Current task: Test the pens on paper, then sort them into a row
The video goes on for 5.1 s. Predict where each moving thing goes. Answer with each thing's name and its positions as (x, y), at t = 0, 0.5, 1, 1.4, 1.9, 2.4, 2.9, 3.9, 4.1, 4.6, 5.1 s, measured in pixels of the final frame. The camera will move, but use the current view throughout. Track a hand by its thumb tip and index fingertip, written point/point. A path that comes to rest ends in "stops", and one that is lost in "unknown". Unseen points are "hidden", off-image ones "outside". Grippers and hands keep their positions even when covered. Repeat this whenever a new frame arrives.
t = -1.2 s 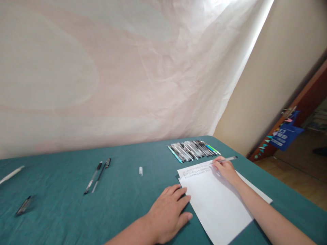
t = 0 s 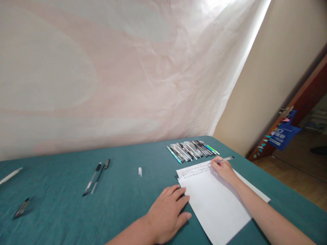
clear pen with grey end: (222, 161) (222, 160) (222, 161) (222, 161) (222, 160) (222, 160) (225, 160) (168, 165) (168, 167) (168, 169) (163, 167)
translucent white pen cap: (140, 171) (140, 171) (140, 171) (140, 171) (140, 171) (140, 171) (140, 171) hidden hidden (145, 163) (145, 163)
right hand: (212, 162)/(213, 165) (212, 162)/(213, 165) (212, 162)/(213, 165) (212, 162)/(213, 165) (212, 162)/(213, 165) (213, 162)/(213, 166) (214, 161)/(214, 164) (172, 160)/(168, 165) (172, 161)/(169, 166) (172, 162)/(169, 167) (171, 164)/(166, 164)

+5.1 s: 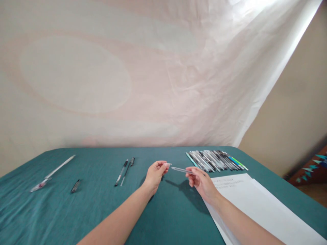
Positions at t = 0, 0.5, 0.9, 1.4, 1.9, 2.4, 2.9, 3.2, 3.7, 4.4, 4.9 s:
clear pen with grey end: (186, 171) (185, 172) (183, 176) (181, 181) (180, 183) (174, 175) (190, 161) stops
translucent white pen cap: (168, 165) (172, 168) (168, 168) (169, 169) (169, 169) (164, 165) (184, 156) (185, 155) hidden hidden hidden
left hand: (168, 164)/(167, 163) (171, 166)/(171, 166) (173, 167)/(173, 165) (179, 172)/(173, 165) (180, 174)/(174, 165) (174, 168)/(163, 158) (171, 170)/(161, 159) (171, 172)/(165, 161) (150, 155)/(154, 152) (131, 166)/(135, 163) (136, 169)/(141, 170)
right hand: (193, 170)/(188, 170) (192, 171)/(187, 170) (187, 177)/(181, 175) (184, 186)/(176, 184) (182, 189)/(174, 185) (182, 186)/(175, 181) (199, 168)/(198, 169) (200, 167)/(197, 169) (180, 177)/(181, 179) (170, 189)/(167, 191) (171, 190)/(168, 192)

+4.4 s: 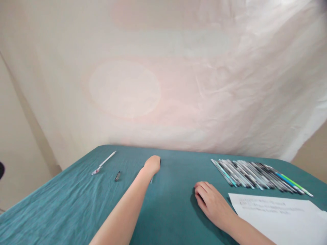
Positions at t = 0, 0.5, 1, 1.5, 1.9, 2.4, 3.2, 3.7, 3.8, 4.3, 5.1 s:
clear pen with black grip: hidden hidden hidden (190, 177) (187, 177) (184, 175) (194, 176) stops
thin ink refill: hidden hidden hidden hidden hidden hidden (194, 181) (218, 170) (221, 166) stops
left hand: (159, 164)/(162, 162) (164, 168)/(168, 170) (188, 184)/(194, 181) (186, 179)/(194, 171) (182, 178)/(188, 172) (183, 179)/(185, 171) (198, 179)/(198, 171) (203, 182)/(204, 176) (202, 182)/(203, 176) (202, 183)/(204, 176) (198, 181)/(203, 177)
right hand: (199, 194)/(196, 196) (200, 195)/(196, 196) (200, 194)/(197, 195) (199, 194)/(198, 196) (199, 194)/(197, 195) (201, 193)/(197, 193) (207, 178)/(201, 176) (231, 163)/(227, 164) (237, 160)/(235, 162) (238, 159)/(234, 162) (237, 160)/(232, 161)

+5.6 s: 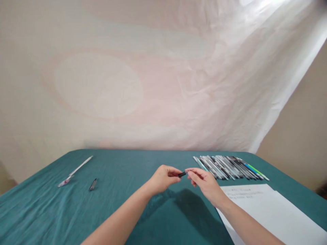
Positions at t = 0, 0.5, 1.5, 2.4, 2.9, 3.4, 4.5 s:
clear pen with black grip: (176, 178) (170, 171) (174, 174) (177, 177) (176, 177) (178, 177) (179, 177)
thin ink refill: (187, 172) (180, 163) hidden hidden hidden hidden hidden
small metal pen tip: hidden (171, 183) (188, 172) (184, 176) (184, 176) hidden hidden
left hand: (180, 181)/(186, 177) (177, 172)/(178, 171) (176, 176)/(179, 172) (177, 179)/(181, 175) stops
right hand: (190, 173)/(187, 171) (175, 191)/(171, 185) (190, 174)/(188, 171) (187, 179)/(184, 177) (187, 177)/(185, 178) (186, 178)/(184, 182) (185, 179)/(184, 181)

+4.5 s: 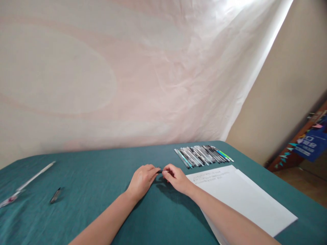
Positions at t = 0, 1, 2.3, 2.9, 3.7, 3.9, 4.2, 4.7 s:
clear pen with black grip: (158, 171) (162, 179) (211, 175) (223, 164) (231, 169) stops
left hand: (158, 174)/(162, 171) (162, 180)/(164, 179) (179, 203)/(182, 188) (182, 215)/(189, 197) unknown
right hand: (164, 173)/(164, 175) (165, 179)/(166, 180) (201, 172)/(197, 169) (211, 165)/(208, 164) (220, 170)/(221, 174) stops

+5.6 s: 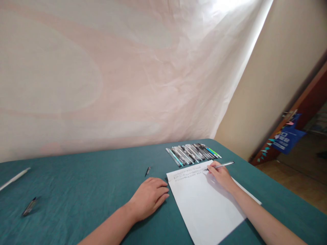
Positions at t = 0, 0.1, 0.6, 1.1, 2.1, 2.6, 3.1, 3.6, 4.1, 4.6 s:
clear pen with black grip: (219, 166) (220, 166) (195, 179) (167, 181) (150, 184) (155, 185) (153, 185) (168, 165) (167, 156) (166, 156)
black pen cap: (147, 171) (147, 171) (146, 170) (146, 167) (143, 174) (148, 175) (146, 176) (160, 151) stops
left hand: (168, 195)/(173, 192) (160, 183)/(165, 180) (150, 175)/(155, 167) (146, 170)/(151, 164) (144, 166)/(147, 169) (148, 168)/(154, 170) (147, 169)/(154, 169) (147, 170)/(151, 164) (148, 172)/(154, 167) (149, 172)/(155, 169)
right hand: (209, 166)/(210, 171) (209, 167)/(209, 170) (187, 177)/(182, 170) (164, 183)/(161, 177) (160, 198)/(149, 191) (162, 203)/(153, 199) (159, 202)/(153, 201) (166, 178)/(163, 165) (165, 166)/(165, 160) (166, 168)/(167, 172)

